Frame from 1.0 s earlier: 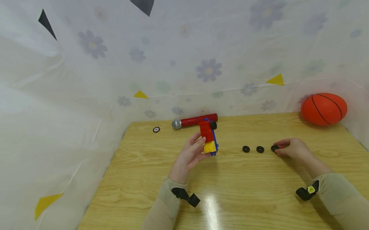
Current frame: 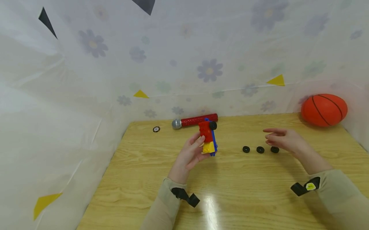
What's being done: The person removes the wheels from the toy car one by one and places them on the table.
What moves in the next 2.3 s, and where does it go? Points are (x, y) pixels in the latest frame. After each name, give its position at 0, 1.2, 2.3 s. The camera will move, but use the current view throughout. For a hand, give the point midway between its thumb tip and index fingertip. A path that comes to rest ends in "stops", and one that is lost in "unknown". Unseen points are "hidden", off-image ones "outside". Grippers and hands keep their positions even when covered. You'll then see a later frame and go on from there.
red, yellow and blue toy car: (208, 137) (214, 141) (217, 143)
black toy wheel: (213, 126) (222, 130) (226, 135)
left hand: (207, 133) (213, 136) (217, 138)
right hand: (264, 134) (238, 129) (226, 132)

